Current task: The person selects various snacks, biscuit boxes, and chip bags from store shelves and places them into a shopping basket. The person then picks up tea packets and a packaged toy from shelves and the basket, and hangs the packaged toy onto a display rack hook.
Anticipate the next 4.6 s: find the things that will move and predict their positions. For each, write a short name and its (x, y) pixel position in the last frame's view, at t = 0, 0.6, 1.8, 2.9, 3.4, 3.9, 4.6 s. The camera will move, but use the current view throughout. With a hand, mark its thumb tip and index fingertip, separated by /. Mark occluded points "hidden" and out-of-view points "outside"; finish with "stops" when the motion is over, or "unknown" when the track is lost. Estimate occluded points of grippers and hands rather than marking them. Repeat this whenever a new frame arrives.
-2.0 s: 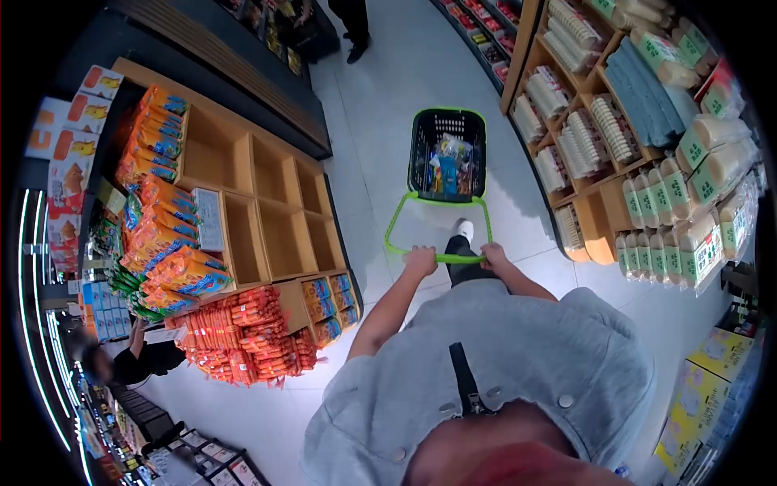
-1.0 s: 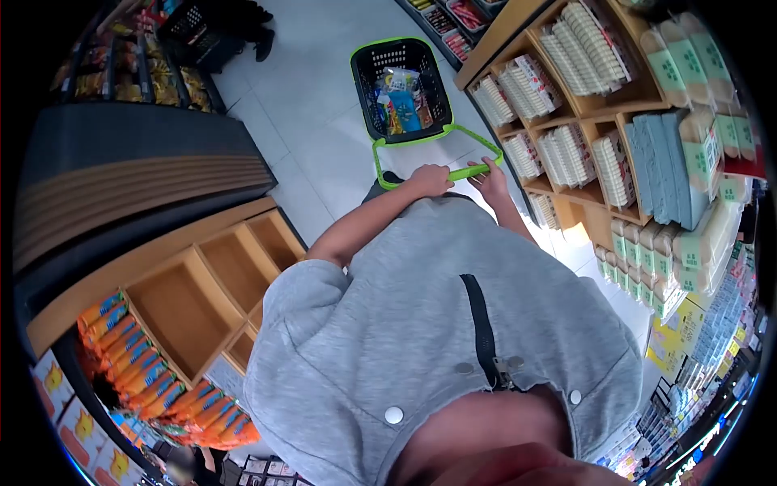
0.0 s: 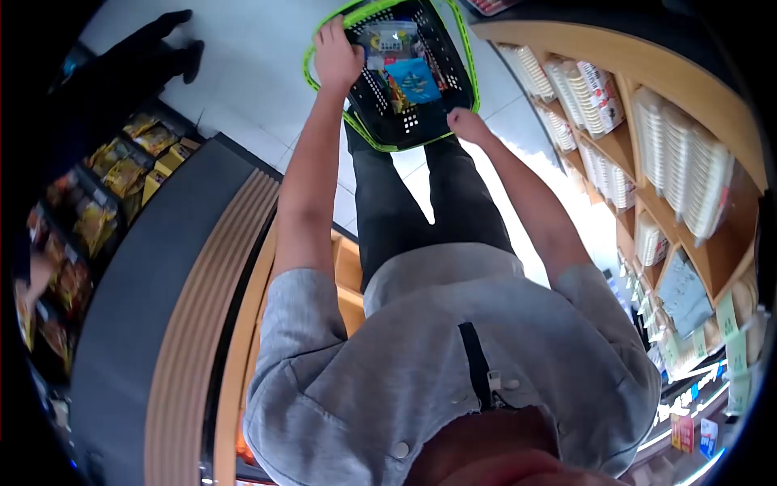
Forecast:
black and green wheeled shopping basket: (398, 75) (386, 72) (356, 12) stops
red sausage pack: hidden (400, 98) (443, 128) hidden hidden hidden hidden
left hand: (355, 45)/(340, 17) (352, 35)/(338, 15) (435, 153)/(453, 117) unknown
right hand: (449, 118)/(451, 119) (397, 108)/(406, 107) (426, 183)/(477, 139) unknown

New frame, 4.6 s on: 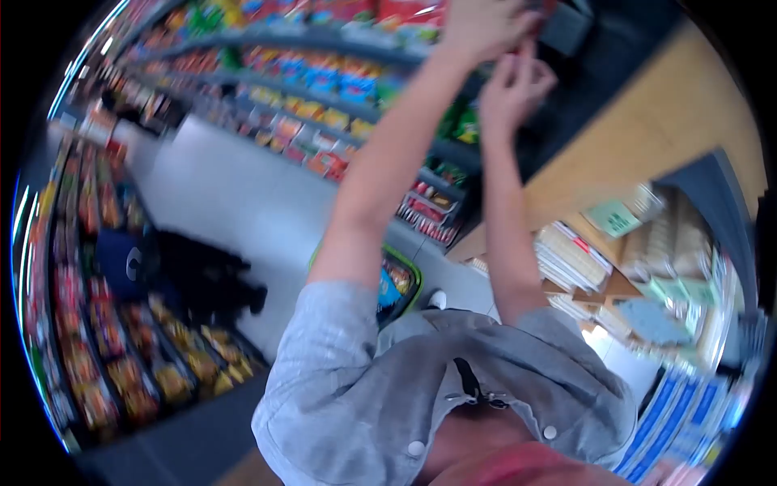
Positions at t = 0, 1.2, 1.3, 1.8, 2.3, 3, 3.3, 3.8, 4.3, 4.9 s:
green sausage pack: hidden hidden hidden hidden hidden hidden (366, 300) (351, 311) (347, 281) (479, 124)
left hand: (536, 14)/outside (367, 284)/(367, 289) (370, 283)/(371, 287) (368, 290)/(371, 295) (374, 295)/(372, 295) (374, 296)/(373, 300) (364, 302)/(365, 304) (340, 304)/(346, 302) (350, 277)/(349, 260) (352, 274)/(353, 277)
right hand: (505, 57)/(527, 38) (409, 352)/(426, 342) (411, 356)/(426, 345) (413, 351)/(428, 341) (415, 340)/(428, 330) (419, 341)/(431, 330) (419, 339)/(430, 329) (367, 315)/(379, 304) (354, 286)/(362, 273) (485, 121)/(504, 118)

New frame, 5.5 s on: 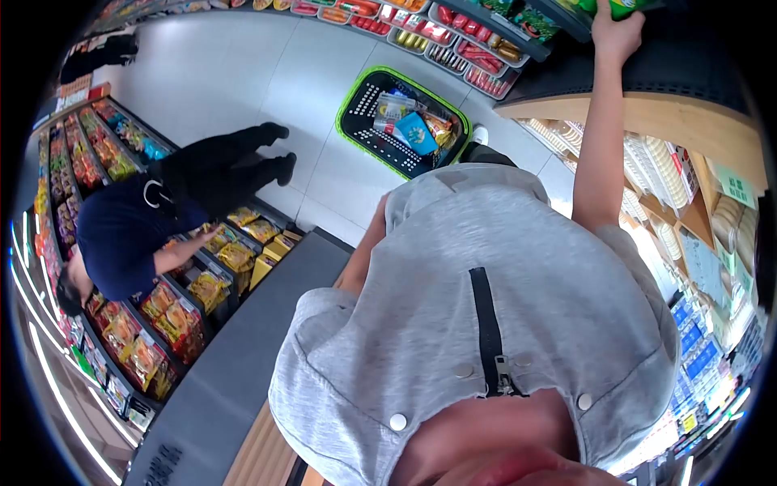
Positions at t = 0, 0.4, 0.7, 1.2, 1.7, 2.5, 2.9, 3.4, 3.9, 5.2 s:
black and green wheeled shopping basket: (402, 123) (402, 123) (402, 123) (402, 123) (392, 124) (383, 125) (362, 159) (406, 169) (454, 214) (569, 315)
green sausage pack: (619, 6) (616, 2) (616, 2) outside outside outside outside outside outside hidden
left hand: (402, 200)/(400, 200) (399, 167)/(402, 166) (406, 190)/(406, 189) (381, 213)/(381, 214) (377, 188)/(379, 187) (370, 174)/(372, 175) (406, 220)/(401, 218) (480, 239)/(474, 236) (509, 274)/(502, 271) outside
right hand: outside/(632, 6) outside/(632, 10) outside/(627, 9) (586, 18)/(611, 24) (436, 115)/(440, 112) (432, 103)/(437, 96) (441, 154)/(438, 149) (510, 200)/(505, 192) (539, 255)/(537, 242) (611, 330)/(612, 320)

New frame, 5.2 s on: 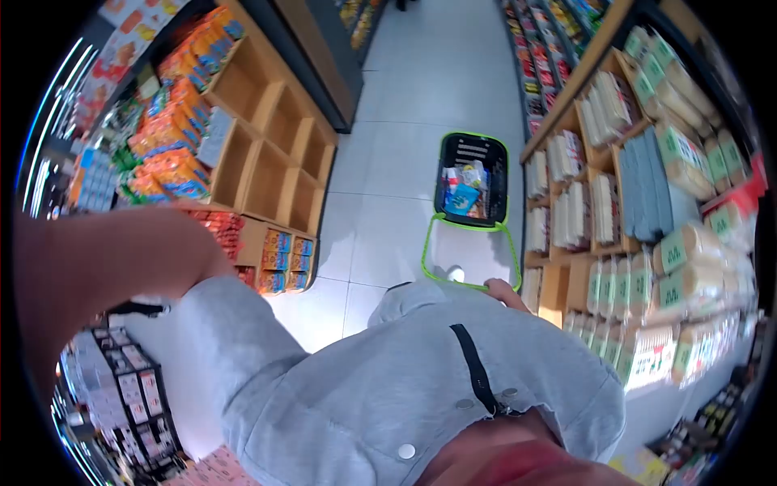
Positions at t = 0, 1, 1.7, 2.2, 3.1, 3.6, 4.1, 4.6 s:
black and green wheeled shopping basket: (471, 183) (418, 316) (383, 403) (374, 418) (454, 433) (532, 419) (588, 412) (626, 403)
right hand: (478, 293)/(485, 290) (400, 400)/(414, 397) (299, 424)/(308, 429) (284, 407)/(291, 411) (356, 423)/(361, 427) (439, 421)/(440, 425) unknown

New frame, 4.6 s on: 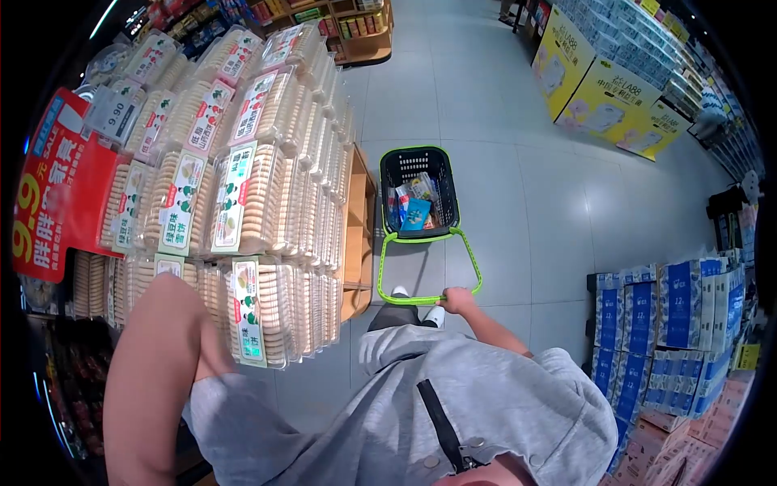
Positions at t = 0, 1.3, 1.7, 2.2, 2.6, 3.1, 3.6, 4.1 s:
black and green wheeled shopping basket: (419, 196) (401, 49) (392, 40) (378, 24) (374, 19) (349, 17) (306, 26) (274, 41)
left hand: outside (392, 20)/(392, 22) (411, 76)/(401, 81) (382, 45)/(373, 50) (397, 38)/(387, 47) (389, 23)/(384, 33) (349, 18)/(348, 30) (309, 23)/(310, 32)
right hand: (435, 298)/(445, 295) (431, 79)/(437, 82) (430, 65)/(441, 72) (398, 37)/(410, 43) (405, 24)/(414, 28) (385, 12)/(392, 13) (344, 10)/(345, 10) (312, 23)/(312, 22)

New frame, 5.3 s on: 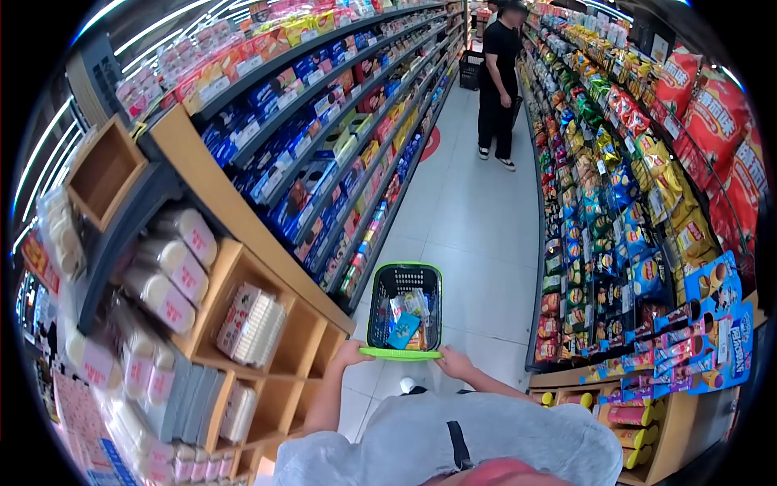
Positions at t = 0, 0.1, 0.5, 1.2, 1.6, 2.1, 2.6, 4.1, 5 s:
black and green wheeled shopping basket: (404, 310) (401, 296) (400, 257) (405, 241) (398, 263) (390, 267) (390, 270) (390, 264) (390, 264)
blue Oreo biscuit box: hidden hidden hidden hidden (425, 295) (425, 295) (425, 295) (305, 147) (272, 152)
left hand: (374, 361)/(367, 354) (374, 337)/(368, 329) (362, 283)/(355, 272) (386, 252)/(381, 241) (389, 279)/(389, 274) (397, 319)/(389, 319) (404, 327)/(391, 323) (296, 183)/(288, 164) (257, 174)/(246, 163)
right hand: (437, 363)/(440, 355) (438, 340)/(441, 334) (430, 287)/(433, 284) (439, 259)/(441, 263) (434, 276)/(439, 268) (433, 279)/(439, 272) (434, 280)/(440, 274) (444, 271)/(445, 274) (449, 270)/(452, 273)

